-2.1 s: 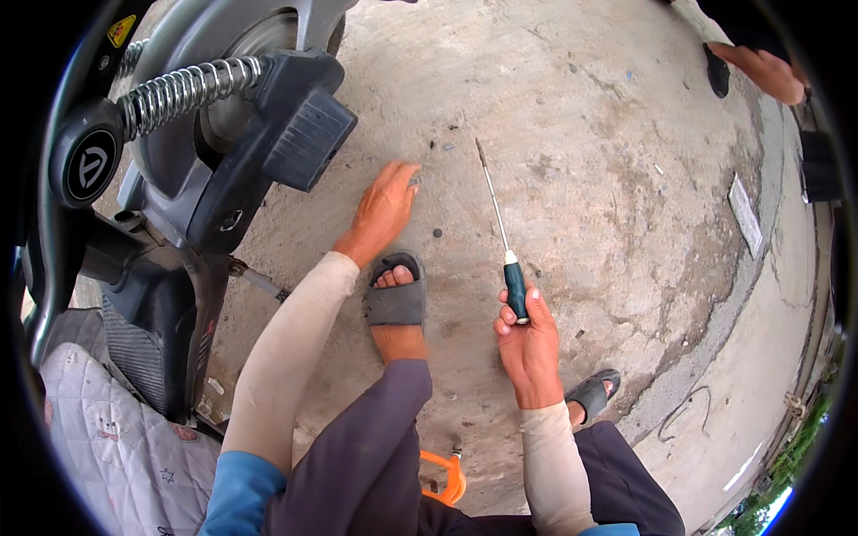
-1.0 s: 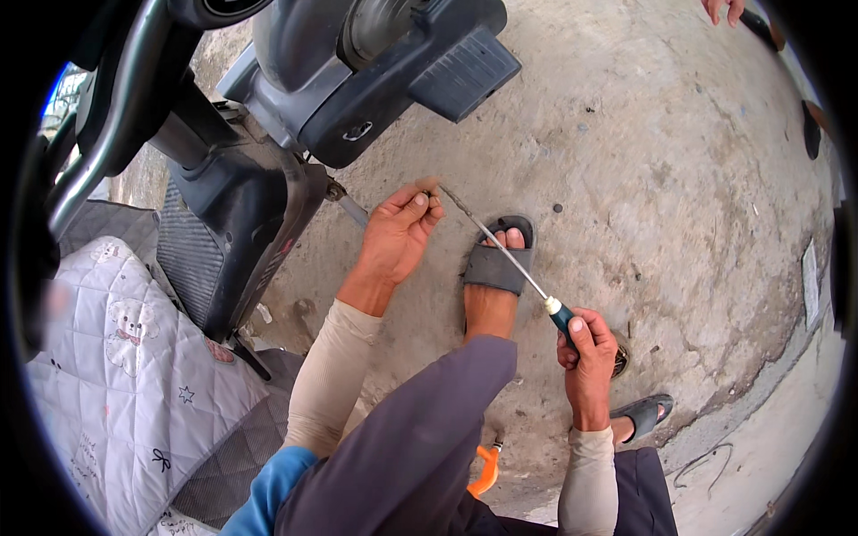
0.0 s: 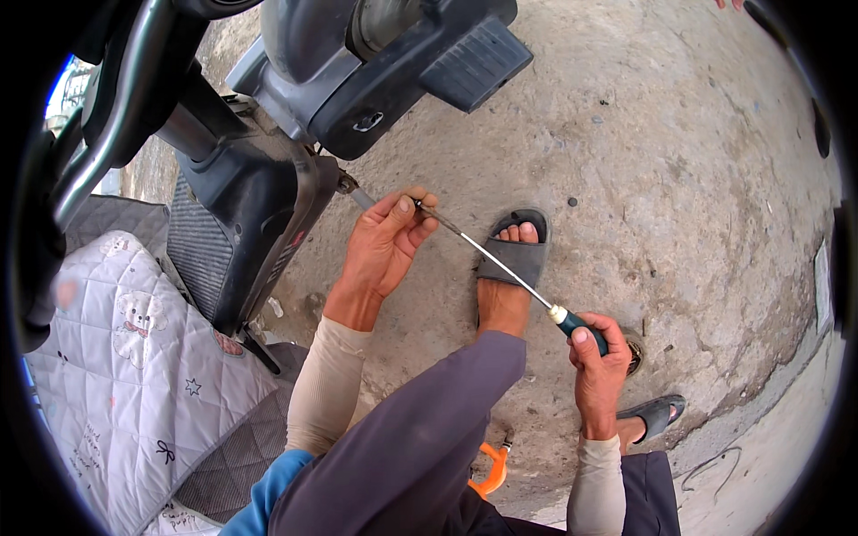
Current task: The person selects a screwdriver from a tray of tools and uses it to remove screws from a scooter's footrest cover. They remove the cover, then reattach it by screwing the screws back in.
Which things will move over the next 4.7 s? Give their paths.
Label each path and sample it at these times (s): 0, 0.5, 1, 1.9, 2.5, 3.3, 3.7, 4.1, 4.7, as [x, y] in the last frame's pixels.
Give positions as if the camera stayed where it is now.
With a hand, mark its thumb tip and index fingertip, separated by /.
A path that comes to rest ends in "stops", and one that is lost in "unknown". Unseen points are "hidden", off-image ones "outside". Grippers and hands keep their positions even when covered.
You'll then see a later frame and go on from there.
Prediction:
green-handled screwdriver: [526, 287] [491, 284] [470, 232] [459, 212] [461, 211] [487, 225] [485, 217] [481, 224] [467, 221]
small dark screw: [417, 204] [398, 192] [381, 137] [374, 120] [384, 129] hidden hidden hidden hidden
left hand: [402, 200]/[418, 192] [392, 193]/[408, 186] [379, 156]/[395, 146] [338, 175]/[341, 163] [356, 164]/[322, 145] [363, 159]/[350, 150] [376, 158]/[367, 151] [348, 146]/[346, 141] [373, 143]/[394, 136]
right hand: [575, 330]/[577, 323] [545, 326]/[538, 318] [521, 277]/[515, 269] [503, 250]/[496, 248] [515, 254]/[507, 249] [518, 274]/[525, 260] [528, 274]/[535, 259] [513, 280]/[525, 261] [503, 272]/[507, 256]

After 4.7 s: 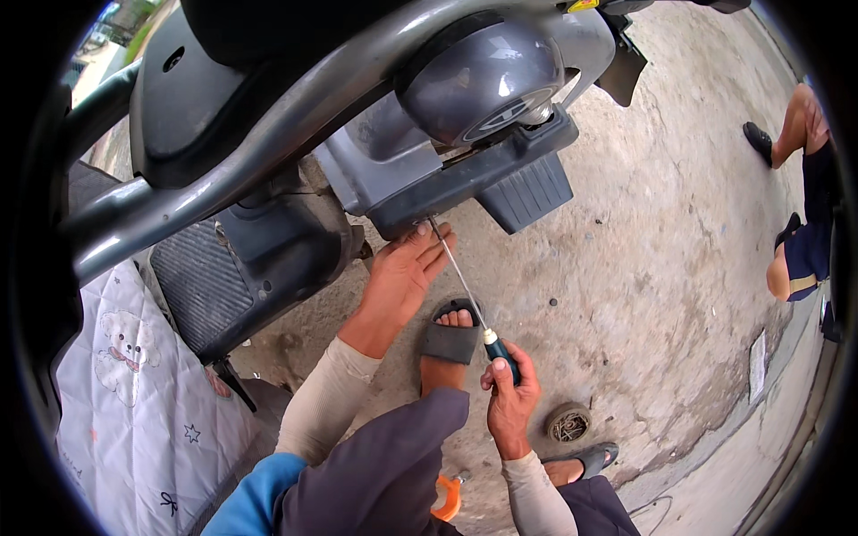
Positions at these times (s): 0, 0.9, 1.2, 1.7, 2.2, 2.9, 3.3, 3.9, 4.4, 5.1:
left hand: [420, 229]/[430, 220] [438, 227]/[450, 231] [444, 226]/[455, 231] [447, 232]/[459, 242] [438, 229]/[452, 233] [444, 230]/[457, 236] [444, 234]/[456, 241] [443, 231]/[456, 238] [437, 225]/[452, 229] [431, 221]/[446, 218]
right hand: [503, 360]/[504, 345] [510, 365]/[501, 349] [524, 355]/[497, 351] [523, 358]/[505, 348] [518, 367]/[517, 348] [513, 360]/[502, 345] [516, 363]/[508, 342] [510, 354]/[499, 335] [500, 359]/[500, 337] [492, 349]/[505, 319]

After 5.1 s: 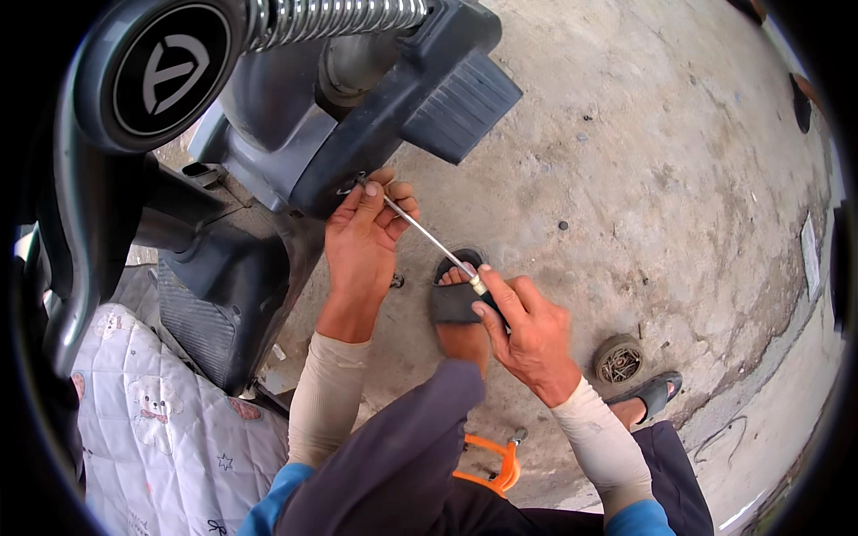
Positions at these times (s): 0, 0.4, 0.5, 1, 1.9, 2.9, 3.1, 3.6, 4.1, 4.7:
green-handled screwdriver: [453, 259] [457, 271] [483, 273] [545, 248] [574, 231] [579, 229] [575, 227] [584, 228] [566, 231] [576, 225]
left hand: [369, 186]/[389, 176] [371, 196]/[389, 186] [410, 202]/[428, 196] [498, 154]/[511, 160] [506, 151]/[521, 152] [520, 151]/[530, 157] [516, 151]/[527, 155] [514, 145]/[528, 152] [505, 151]/[519, 147] [513, 147]/[525, 152]
right hand: [486, 305]/[490, 267] [490, 312]/[483, 285] [519, 322]/[518, 292] [563, 302]/[577, 276] [600, 285]/[617, 258] [653, 274]/[624, 272] [647, 267]/[621, 264] [665, 271]/[647, 260] [642, 276]/[612, 276] [655, 273]/[625, 262]

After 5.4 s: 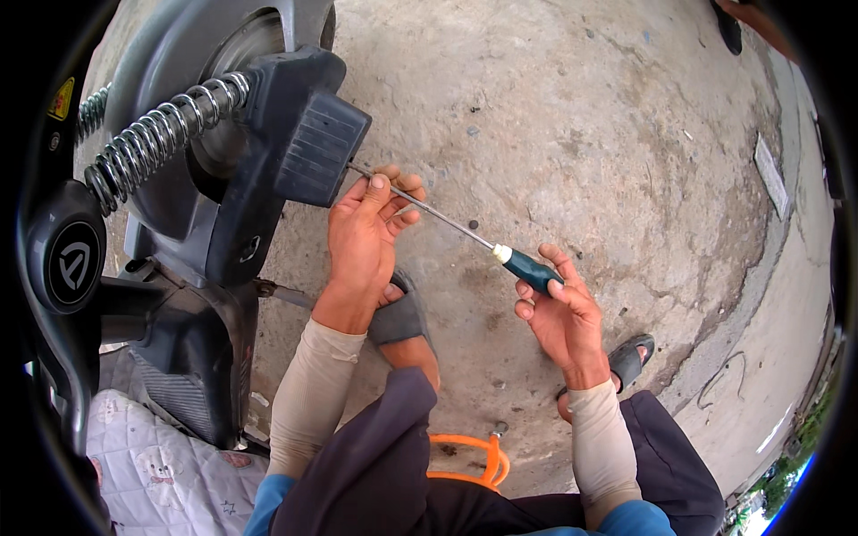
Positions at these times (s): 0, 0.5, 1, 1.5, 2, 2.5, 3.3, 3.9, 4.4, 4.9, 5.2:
green-handled screwdriver: [469, 233] [476, 231] [469, 234] [466, 225] [459, 233] [465, 230] [366, 302] [355, 297] [351, 295] [358, 296] [432, 293]
left hand: [382, 175]/[396, 169] [377, 172]/[395, 168] [372, 181]/[393, 175] [313, 180]/[341, 170] [339, 194]/[364, 183] [383, 181]/[407, 177] [272, 259]/[292, 245] [263, 254]/[284, 244] [266, 254]/[287, 244] [259, 256]/[282, 242] [341, 283]/[354, 273]
right hand: [554, 258]/[532, 255] [547, 266]/[539, 249] [513, 278]/[517, 255] [513, 269]/[519, 242] [502, 275]/[505, 249] [503, 262]/[509, 238] [421, 342]/[412, 317] [404, 334]/[385, 310] [404, 334]/[388, 311] [395, 330]/[381, 298] [485, 336]/[471, 301]

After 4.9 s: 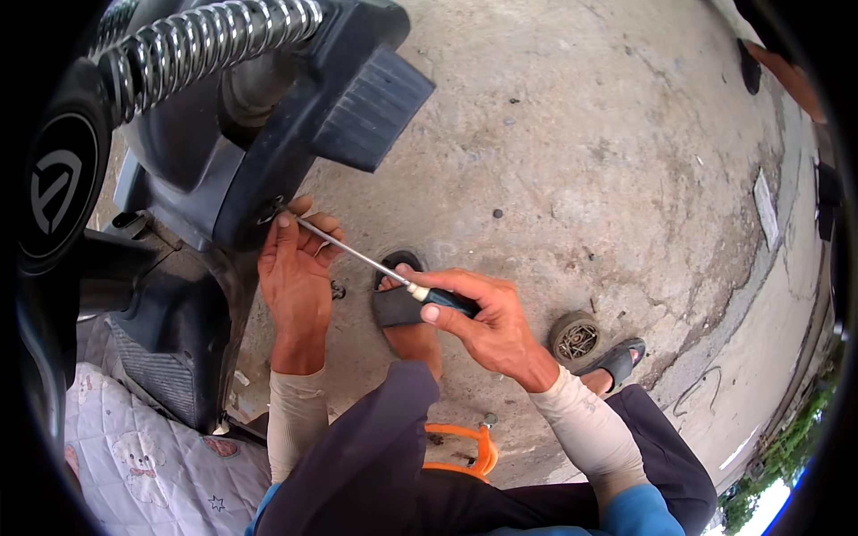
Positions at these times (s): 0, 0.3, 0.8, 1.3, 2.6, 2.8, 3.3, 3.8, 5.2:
green-handled screwdriver: [391, 273] [473, 278] [679, 286] [670, 269] [676, 260] [680, 264] [681, 265] [680, 264] [679, 273]
round black plastic cap: [497, 213] [497, 213] [502, 214] hidden [418, 131] [416, 130] [413, 127] hidden hidden
left hand: [280, 218]/[305, 205] [363, 257]/[376, 248] [496, 215]/[503, 197] [489, 105]/[492, 101] [417, 136]/[421, 127] [414, 136]/[417, 127] [418, 130]/[409, 127] [416, 126]/[420, 131] [573, 291]/[578, 287]
right hand: [428, 314]/[418, 278] [521, 326]/[511, 290] [691, 311]/[692, 298] [686, 292]/[686, 288] [687, 273]/[695, 269] [689, 278]/[695, 273] [695, 281]/[697, 276] [695, 280]/[697, 277] [693, 290]/[694, 285]

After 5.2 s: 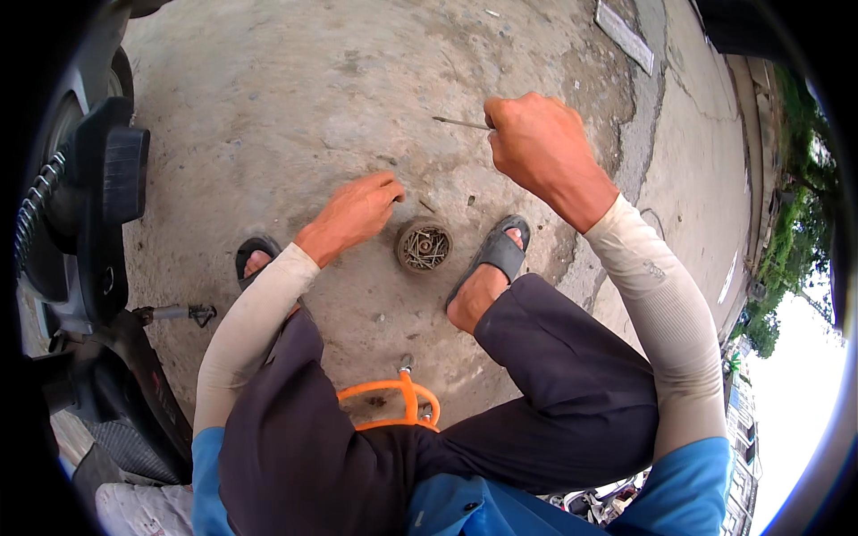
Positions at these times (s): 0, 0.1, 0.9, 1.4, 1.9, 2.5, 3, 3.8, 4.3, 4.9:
green-handled screwdriver: [477, 126] [478, 128] [468, 120] [457, 116] [458, 115] [454, 114] [457, 117] hidden hidden hidden
left hand: [390, 206]/[394, 199] [405, 227]/[409, 220] [413, 201]/[419, 195] [415, 209]/[419, 205] [406, 207]/[406, 202] [416, 209]/[412, 204] [373, 234]/[372, 220] [257, 327]/[264, 333] [277, 320]/[276, 315] [293, 332]/[289, 325]
right hand: [506, 135]/[508, 130] [505, 136]/[509, 131] [500, 128]/[497, 124] [490, 113]/[486, 112] [490, 110]/[483, 108] [487, 104]/[479, 102] [490, 109]/[485, 108] [515, 321]/[524, 304] [467, 358]/[470, 354] [496, 341]/[500, 339]

